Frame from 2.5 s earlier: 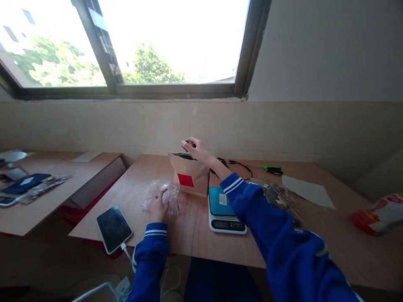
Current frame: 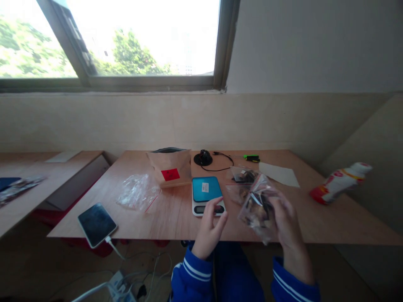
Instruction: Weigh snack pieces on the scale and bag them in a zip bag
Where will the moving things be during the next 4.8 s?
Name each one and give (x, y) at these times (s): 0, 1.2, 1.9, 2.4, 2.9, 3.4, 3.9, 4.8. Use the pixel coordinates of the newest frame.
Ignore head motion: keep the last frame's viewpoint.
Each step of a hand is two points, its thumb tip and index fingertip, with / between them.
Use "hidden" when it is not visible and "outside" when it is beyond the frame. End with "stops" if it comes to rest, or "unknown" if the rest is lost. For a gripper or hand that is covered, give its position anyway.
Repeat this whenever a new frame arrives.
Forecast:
clear zip bag: (258, 210) (205, 207) (194, 211) (199, 212) (213, 216) (222, 213) (213, 212) (187, 205)
pale-faced snack piece: hidden hidden hidden hidden hidden hidden (205, 215) (189, 208)
left hand: (224, 212)/(222, 200) (217, 209)/(214, 217) (206, 209)/(206, 214) (211, 211)/(211, 218) (214, 220)/(210, 233) (213, 216)/(212, 206) (198, 210)/(203, 200) (185, 201)/(184, 196)
right hand: (265, 196)/(260, 190) (220, 209)/(207, 200) (206, 211)/(196, 203) (210, 212)/(199, 206) (230, 205)/(220, 203) (239, 202)/(230, 197) (213, 212)/(211, 199) (191, 200)/(193, 197)

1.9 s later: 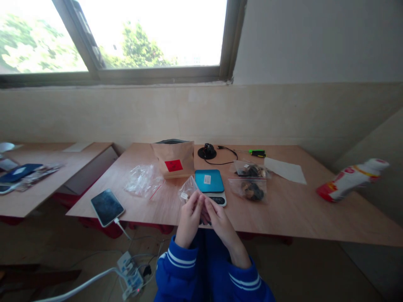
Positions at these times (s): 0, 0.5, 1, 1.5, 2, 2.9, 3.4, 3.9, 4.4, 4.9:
clear zip bag: (193, 198) (197, 199) (211, 204) (221, 202) (212, 201) (188, 194) (185, 193) (182, 192) (178, 192) (178, 193)
pale-faced snack piece: hidden hidden hidden hidden (205, 204) (190, 197) (191, 190) (198, 152) (166, 131) (167, 141)
bunch of brown and pale snack pieces: hidden hidden hidden hidden hidden (187, 204) (183, 200) (180, 202) (176, 203) (176, 204)
left hand: (205, 198)/(206, 202) (210, 200)/(210, 206) (213, 208)/(208, 219) (213, 205)/(213, 196) (198, 198)/(204, 190) (187, 190)/(185, 185) (182, 189)/(186, 185) (178, 193)/(182, 188) (174, 194)/(178, 189) (174, 195)/(177, 190)
right hand: (205, 199)/(196, 192) (209, 200)/(199, 195) (230, 195)/(220, 193) (238, 193)/(230, 189) (212, 201)/(212, 189) (192, 189)/(194, 187) (195, 181)/(195, 177) (201, 146)/(200, 151) (168, 132)/(168, 133) (164, 143)/(163, 144)

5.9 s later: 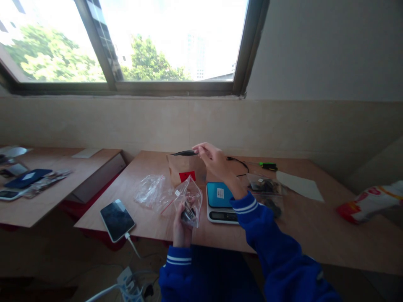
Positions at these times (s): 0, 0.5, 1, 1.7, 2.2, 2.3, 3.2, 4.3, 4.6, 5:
brown paper pouch with red label: (187, 169) (187, 169) (187, 169) (187, 169) (187, 169) (187, 169) (187, 169) (192, 176) (191, 174) (192, 172)
clear zip bag: (190, 202) (197, 189) (202, 196) (202, 197) (174, 195) (160, 190) (153, 192) stops
bunch of brown and pale snack pieces: (188, 215) (194, 195) (202, 203) (203, 207) (212, 198) (216, 200) (224, 190) (193, 160) hidden hidden
clear zip bag: (271, 207) (271, 207) (271, 207) (271, 207) (271, 207) (271, 207) (271, 207) (271, 207) (271, 207) (263, 205)
left hand: (184, 202)/(188, 197) (182, 188)/(195, 185) (198, 193)/(201, 189) (198, 193)/(199, 192) (165, 196)/(167, 194) (148, 193)/(149, 188) (163, 178)/(160, 169) (192, 175)/(192, 173) (190, 173)/(191, 169) (189, 175)/(189, 162)
right hand: (198, 152)/(192, 154) (205, 191)/(199, 187) (206, 194)/(203, 191) (208, 194)/(204, 196) (219, 189)/(214, 190) (222, 190)/(217, 191) (229, 178)/(222, 180) (187, 165)/(185, 163) (202, 158)/(199, 158) (266, 197)/(260, 194)

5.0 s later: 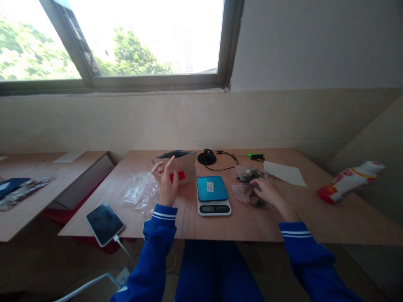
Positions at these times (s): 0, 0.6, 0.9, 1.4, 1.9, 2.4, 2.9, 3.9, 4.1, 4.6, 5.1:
clear zip bag: (250, 195) (253, 199) (252, 201) (216, 209) (212, 213) (213, 213) (215, 213) (218, 217) (218, 218) (221, 219) (221, 220)
left hand: (175, 172)/(174, 159) (212, 211)/(215, 209) (233, 215)/(236, 217) (227, 211)/(228, 218) (216, 210)/(222, 221) (218, 212)/(224, 222) (218, 214)/(224, 224) (220, 215)/(224, 228) (222, 217)/(227, 229) (226, 220)/(228, 233) (228, 222)/(231, 232)
right hand: (253, 186)/(248, 185) (255, 193)/(254, 192) (256, 203)/(259, 206) (229, 216)/(226, 214) (223, 219)/(213, 211) (222, 221)/(215, 214) (224, 220)/(217, 214) (226, 219)/(218, 213) (226, 218)/(221, 217) (229, 212)/(225, 214) (228, 213)/(224, 215)

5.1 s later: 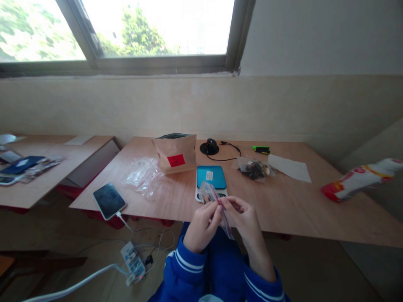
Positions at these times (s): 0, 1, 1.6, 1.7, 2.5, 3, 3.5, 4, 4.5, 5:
clear zip bag: (214, 205) (215, 207) (211, 203) (211, 204) (220, 203) (212, 194) (208, 187) (203, 184) (191, 181) (189, 184)
dark brown snack piece: hidden hidden hidden hidden hidden hidden hidden (208, 180) (203, 171) (180, 124)
bunch of dark snack pieces: hidden hidden hidden hidden (218, 204) (205, 204) (202, 199) (195, 193) (188, 188) (186, 189)
right hand: (222, 199)/(219, 201) (220, 206)/(218, 207) (219, 203)/(218, 202) (219, 204)/(217, 202) (236, 193)/(237, 191) (231, 188)/(225, 187) (208, 187)/(203, 179) (202, 185)/(201, 180) (198, 173)/(200, 168) (177, 128)/(176, 119)

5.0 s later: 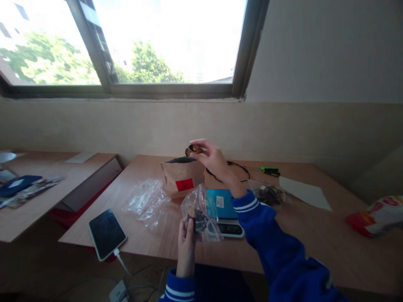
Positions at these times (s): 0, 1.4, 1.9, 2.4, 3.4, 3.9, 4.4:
clear zip bag: (201, 214) (196, 216) (206, 214) (205, 221) (200, 222) (189, 219) (150, 200)
bunch of dark snack pieces: (198, 221) (193, 222) (202, 221) (204, 224) (203, 223) (214, 207) (222, 208)
left hand: (192, 220)/(191, 216) (187, 222)/(186, 217) (192, 222)/(194, 215) (195, 220)/(198, 216) (188, 218)/(189, 215) (180, 216)/(181, 214) (130, 197)/(126, 193)
right hand: (191, 155)/(190, 145) (204, 161)/(198, 162) (209, 211)/(205, 207) (215, 213)/(206, 212) (210, 217)/(207, 213) (219, 205)/(219, 204) (226, 207)/(226, 205)

